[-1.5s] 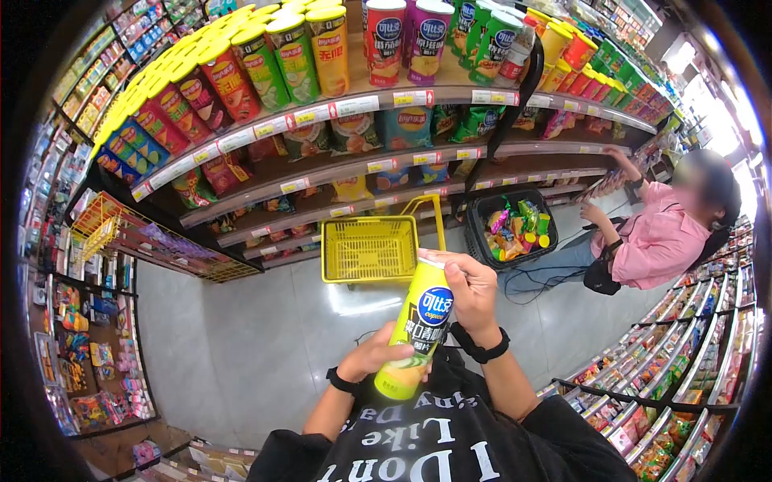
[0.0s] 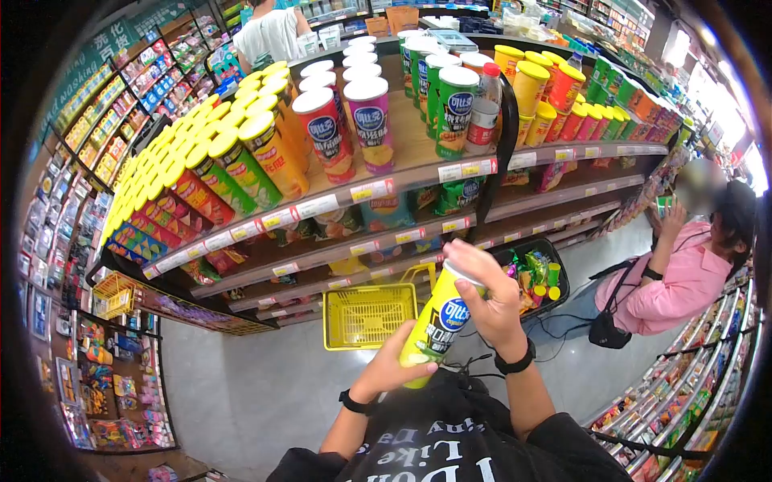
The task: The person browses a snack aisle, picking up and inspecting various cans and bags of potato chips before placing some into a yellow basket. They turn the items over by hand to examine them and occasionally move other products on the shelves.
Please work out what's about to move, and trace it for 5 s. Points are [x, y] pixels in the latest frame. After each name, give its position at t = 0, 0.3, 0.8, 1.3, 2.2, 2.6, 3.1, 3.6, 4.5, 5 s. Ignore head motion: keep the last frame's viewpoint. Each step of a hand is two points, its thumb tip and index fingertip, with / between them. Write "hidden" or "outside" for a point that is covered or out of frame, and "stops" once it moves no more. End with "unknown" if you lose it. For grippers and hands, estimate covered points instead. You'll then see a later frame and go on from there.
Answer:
lime-green Copico chip can: [442, 323] [450, 220] [433, 126] [416, 111] stops
green Lay's chip can: [247, 171] [247, 171] [247, 171] [247, 171] [247, 171] [247, 171] [247, 171] [247, 171] [236, 191] [315, 297]
left hand: [438, 367]/[429, 326] [457, 275]/[432, 237] [443, 188]/[409, 150] [428, 174]/[398, 141] [427, 182]/[404, 148] [433, 202]/[418, 161] [399, 260]/[391, 243] [276, 319]/[275, 311] [258, 314]/[258, 304] [299, 335]/[312, 298]
right hand: [454, 288]/[462, 250] [436, 272]/[452, 223] [422, 154]/[448, 116] [408, 137]/[436, 110] [411, 144]/[433, 119] [431, 164]/[436, 143] [393, 194]/[393, 180] [254, 226]/[250, 179] [211, 211]/[214, 195] [287, 259]/[310, 238]

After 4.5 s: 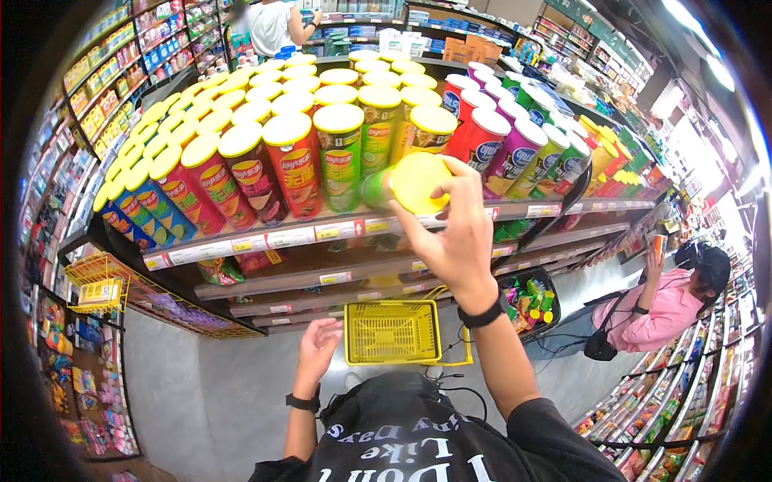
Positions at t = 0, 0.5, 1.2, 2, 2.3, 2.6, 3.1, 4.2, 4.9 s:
green Lay's chip can: [402, 187] [467, 317] [494, 282] [424, 236] [398, 209] [402, 182] [393, 166] [383, 157] [383, 157]
yellow Lay's chip can: [422, 137] [422, 137] [422, 137] [422, 137] [422, 137] [422, 137] [422, 137] [446, 168] [502, 242]
left hand: [339, 333]/[334, 320] [460, 356]/[452, 317] [512, 308]/[494, 287] [437, 282]/[411, 248] [384, 230]/[368, 192] [384, 206]/[359, 167] [389, 220]/[363, 179] [397, 238]/[378, 197] [517, 277]/[506, 261]
right hand: [405, 205]/[441, 190] [499, 280]/[516, 262] [518, 301]/[513, 263] [433, 274]/[447, 232] [383, 233]/[402, 196] [382, 205]/[394, 188] [378, 191]/[406, 179] [428, 178]/[469, 159] [517, 240]/[509, 215]

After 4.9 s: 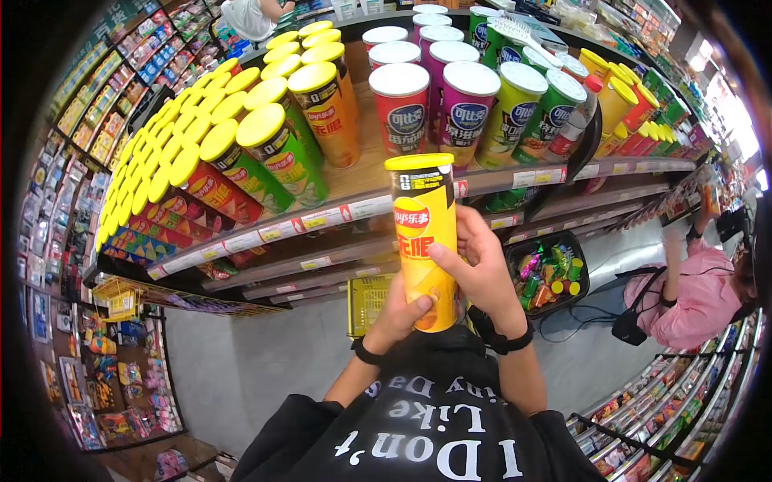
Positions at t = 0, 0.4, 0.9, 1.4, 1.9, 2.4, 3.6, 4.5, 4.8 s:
yellow Lay's chip can: [426, 243] [467, 247] [411, 238] [351, 166] [342, 141] [335, 142] stops
green Lay's chip can: [247, 169] [247, 169] [247, 169] [247, 169] [247, 169] [231, 164] [374, 265] [442, 259] [402, 269]
left hand: [429, 300]/[442, 264] [475, 295]/[461, 254] [412, 287]/[409, 246] [340, 245]/[302, 194] [277, 210]/[235, 196] [239, 176]/[202, 149] [361, 285]/[340, 273] [430, 296]/[418, 249] [395, 285]/[411, 248]
right hand: [428, 249]/[437, 205] [475, 248]/[467, 222] [420, 249]/[417, 216] [330, 226]/[351, 179] [318, 183]/[344, 148] [338, 204]/[357, 163] [370, 308]/[386, 247] [436, 264]/[427, 247] [426, 286]/[420, 259]

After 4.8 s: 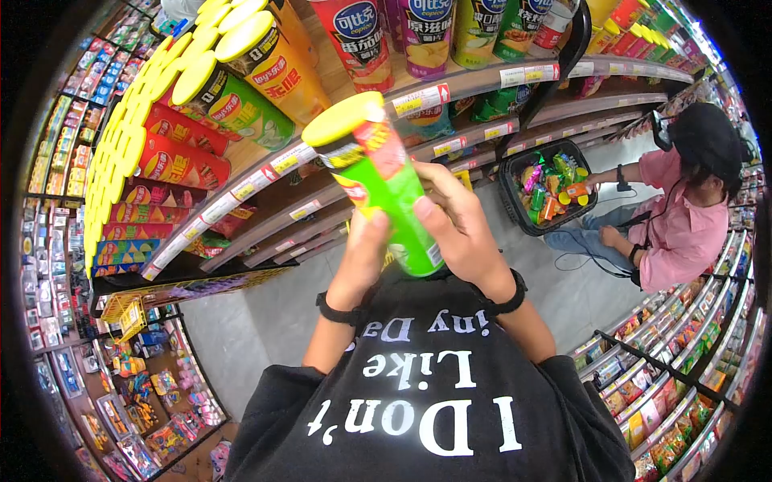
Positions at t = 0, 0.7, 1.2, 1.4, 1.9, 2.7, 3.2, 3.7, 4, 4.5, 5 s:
green Lay's chip can: [381, 187] [320, 192] [182, 141] [195, 134] [198, 135] [197, 130] [203, 132] stops
red Copico chip can: [357, 36] [357, 36] [357, 36] [357, 36] [357, 36] [368, 39] [393, 143] [422, 202] [402, 199] [382, 194] [397, 131]
left hand: [377, 207]/[392, 163] [324, 219]/[305, 172] [212, 144]/[160, 156] [221, 136]/[170, 149] [224, 134]/[182, 146] [221, 145]/[175, 155] [418, 207]/[385, 134] [395, 257]/[452, 223] [364, 229]/[425, 200] [318, 191]/[418, 228] [405, 196]/[370, 150]
right hand: [414, 201]/[403, 171] [379, 224]/[374, 191] [359, 239]/[351, 223] [365, 242]/[359, 224] [368, 214]/[366, 186] [346, 56]/[377, 3] [361, 174]/[450, 80] [437, 181]/[381, 136] [378, 186]/[401, 123] [387, 196]/[382, 135] [380, 161]/[393, 108]

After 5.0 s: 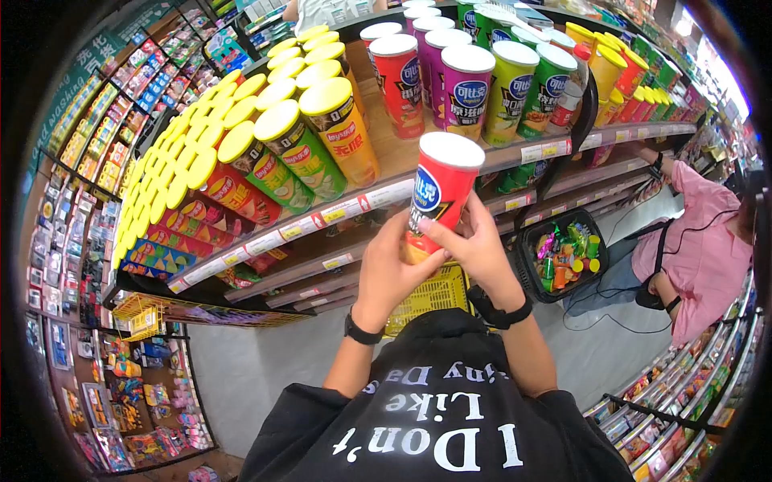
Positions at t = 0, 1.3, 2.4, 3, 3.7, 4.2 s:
red Copico chip can: [438, 199] [413, 106] stops
purple Copico chip can: [466, 94] [466, 94] [525, 183] [540, 246] [511, 267] [462, 98]
left hand: [440, 253]/[415, 213] [427, 156]/[388, 121] [521, 232]/[502, 187] [540, 260]/[545, 254] [514, 319]/[490, 276] [441, 329]/[419, 311]
right hand: [427, 221]/[438, 180] [416, 143]/[437, 107] [536, 161]/[568, 121] [559, 229]/[547, 199] [512, 314]/[511, 263] [471, 138]/[494, 98]

